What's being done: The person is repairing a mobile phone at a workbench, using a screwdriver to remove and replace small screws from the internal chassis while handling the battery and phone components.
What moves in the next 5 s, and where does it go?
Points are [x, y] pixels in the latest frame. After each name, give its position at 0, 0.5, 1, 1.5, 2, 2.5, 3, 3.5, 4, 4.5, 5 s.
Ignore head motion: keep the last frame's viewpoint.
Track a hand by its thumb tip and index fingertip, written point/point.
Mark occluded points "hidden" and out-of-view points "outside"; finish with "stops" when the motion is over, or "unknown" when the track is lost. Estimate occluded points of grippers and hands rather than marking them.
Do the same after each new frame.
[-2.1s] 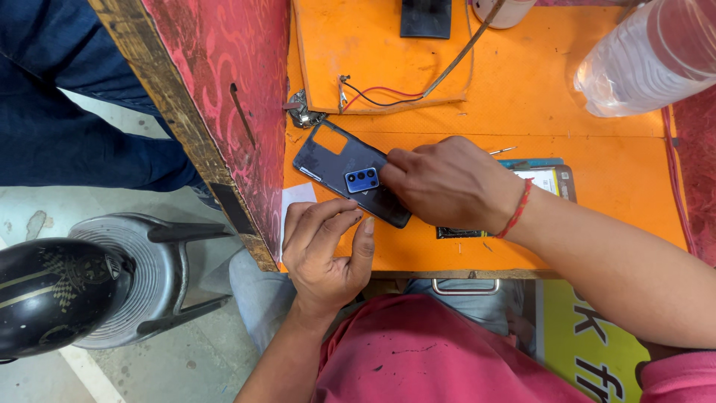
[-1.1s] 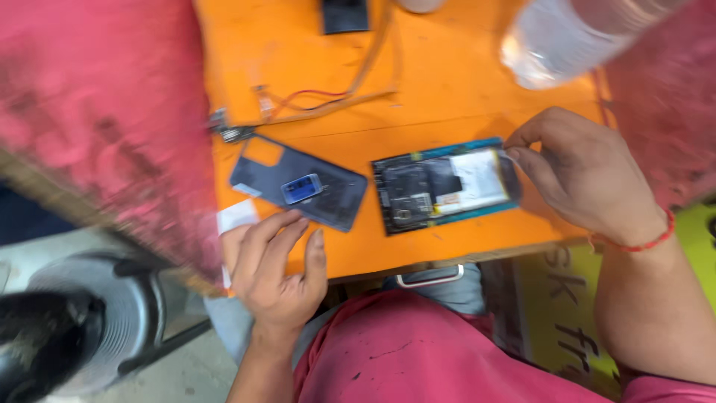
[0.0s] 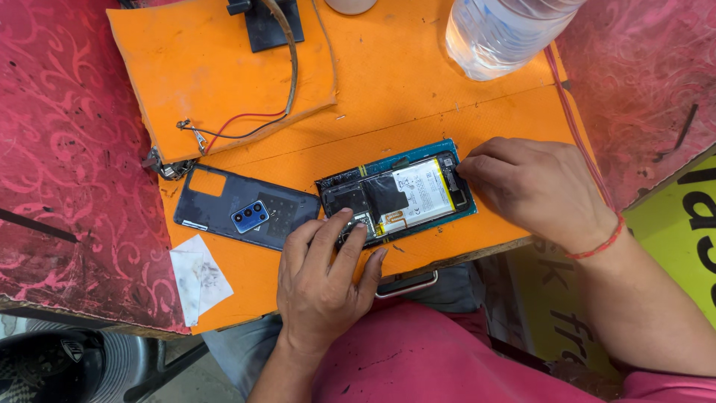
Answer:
yellow and black screwdriver: hidden hidden [558, 205] [539, 184] [540, 165] [537, 165] [523, 159] [504, 151] [494, 154] [492, 144] [491, 150]
left hand: [379, 252]/[362, 228] [378, 256]/[360, 232] [408, 270]/[393, 244] [457, 243]/[449, 217] [457, 248]/[446, 202] [457, 248]/[445, 202] [455, 248]/[444, 202] [452, 249]/[438, 203] [450, 260]/[435, 222] [354, 257]/[329, 227] [355, 254]/[331, 226]
right hand: [475, 184]/[465, 170] [471, 192]/[456, 173] [557, 171]/[554, 165] [497, 195]/[582, 165] [502, 162]/[590, 159] [501, 163]/[587, 160] [498, 170]/[565, 148] [488, 166]/[541, 123] [476, 164]/[489, 137] [500, 155]/[499, 119] [480, 153]/[476, 112]

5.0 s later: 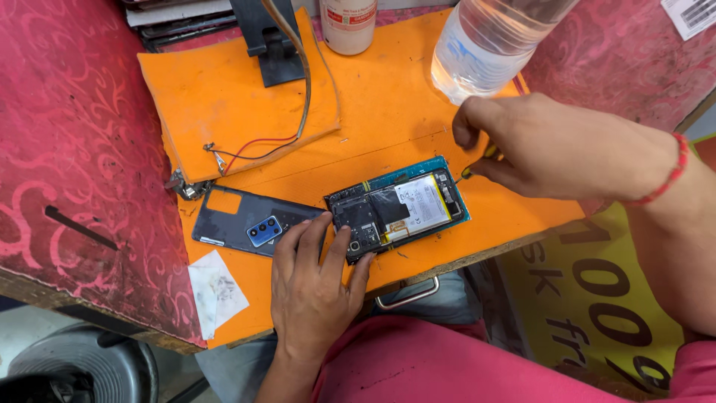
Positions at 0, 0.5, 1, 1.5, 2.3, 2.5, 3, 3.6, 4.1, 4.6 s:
yellow and black screwdriver: [484, 157] [480, 147] [426, 144] [370, 141] hidden hidden hidden hidden hidden [524, 153]
left hand: [365, 255]/[344, 229] [261, 323]/[334, 264] [262, 285]/[236, 273] [249, 266]/[237, 265] [282, 266]/[263, 261] [350, 285]/[327, 264] [379, 291]/[350, 262] [374, 292]/[349, 266] stops
right hand: [475, 160]/[470, 126] [479, 157]/[478, 117] [372, 198]/[343, 194] [321, 217]/[311, 215] [332, 201]/[330, 194] [422, 171]/[425, 161] [452, 171]/[455, 165] [447, 171]/[449, 164] [457, 170]/[451, 158] [530, 139]/[564, 137]

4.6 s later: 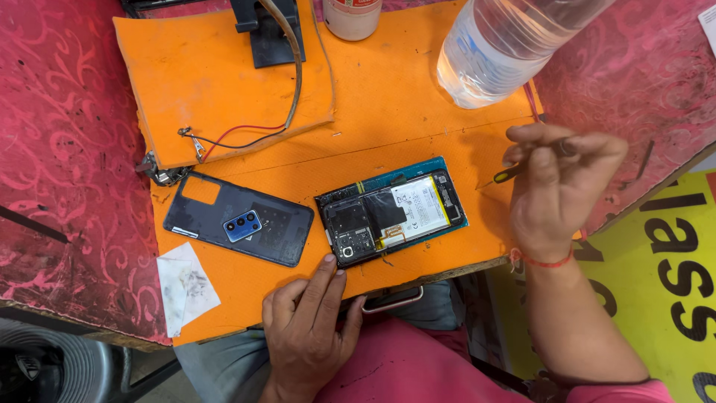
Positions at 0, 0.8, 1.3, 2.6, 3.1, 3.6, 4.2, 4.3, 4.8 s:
yellow and black screwdriver: [528, 163] [525, 159] [518, 160] [513, 157] [516, 159] [502, 155] [510, 149] [512, 151] [515, 156]
right hand: [536, 149]/[571, 149] [488, 165]/[562, 153] [479, 163]/[557, 151] [476, 162]/[554, 148] [478, 162]/[557, 150] [472, 164]/[537, 145] [481, 158]/[547, 138] [483, 159]/[546, 142] [483, 163]/[551, 147]

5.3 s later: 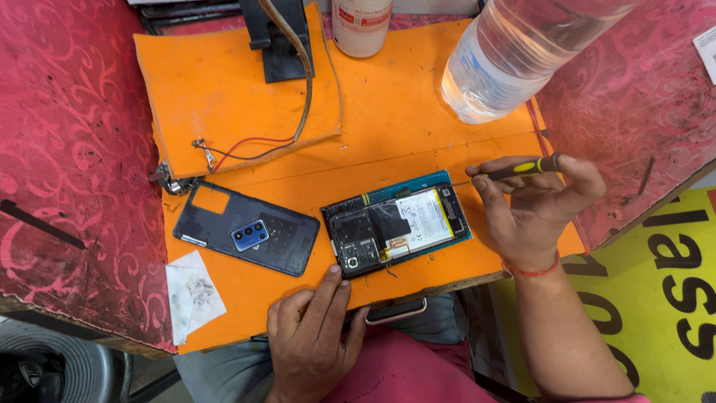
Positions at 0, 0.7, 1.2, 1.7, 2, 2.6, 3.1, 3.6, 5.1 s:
yellow and black screwdriver: [515, 169] [474, 149] [491, 161] [493, 158] [489, 162] [468, 154] [472, 159] [472, 149] hidden
left hand: [366, 310]/[344, 281] [362, 309]/[342, 280] [362, 307]/[344, 280] [363, 307]/[345, 281] [362, 305]/[345, 280] [357, 305]/[340, 279] [357, 307]/[341, 282] [347, 315]/[326, 290] [302, 268]/[282, 263]
right hand: [484, 175]/[551, 161] [462, 162]/[508, 128] [482, 168]/[528, 150] [471, 167]/[530, 136] [471, 172]/[526, 142] [461, 168]/[464, 141] [463, 160]/[472, 133] [461, 149]/[478, 117] [359, 194]/[365, 184]

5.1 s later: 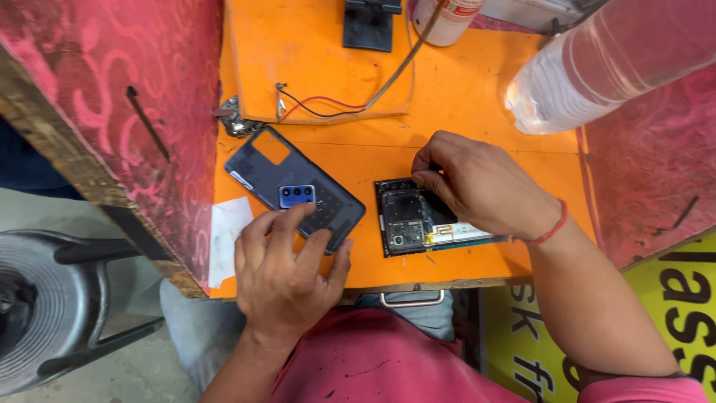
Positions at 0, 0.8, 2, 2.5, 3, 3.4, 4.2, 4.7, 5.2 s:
left hand: [343, 243]/[325, 234] [342, 243]/[326, 232] [488, 269]/[492, 229] [477, 257]/[486, 228] [482, 277]/[476, 241] [491, 302]/[485, 221] [484, 281]/[475, 226] [468, 263]/[459, 234] [449, 247]/[441, 224]
right hand: [418, 179]/[424, 171] [517, 222]/[524, 219] [509, 246]/[512, 237] [514, 245]/[524, 240] [512, 243]/[517, 235] [513, 241]/[520, 234] [517, 247]/[513, 231] [519, 236]/[525, 224] [512, 234]/[525, 228]

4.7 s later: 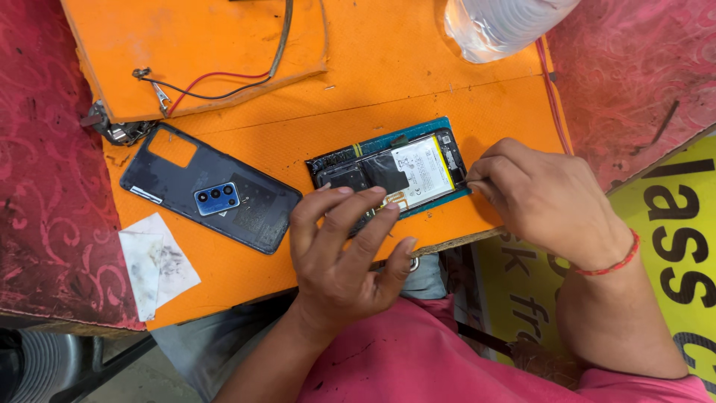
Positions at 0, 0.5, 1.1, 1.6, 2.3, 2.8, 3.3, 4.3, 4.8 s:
left hand: [411, 239]/[395, 209] [388, 225]/[372, 202] [389, 226]/[373, 203] [388, 235]/[372, 218] [427, 261]/[406, 250] [426, 250]/[406, 236] [422, 248]/[403, 233] [421, 250]/[405, 234] [475, 243]/[471, 231]
right hand: [474, 190]/[478, 176] [466, 190]/[479, 180] [465, 194]/[470, 186] [458, 195]/[458, 188] [474, 188]/[473, 177] [467, 191]/[466, 180] [464, 193]/[463, 185] [482, 188]/[477, 175] [598, 224]/[641, 205]

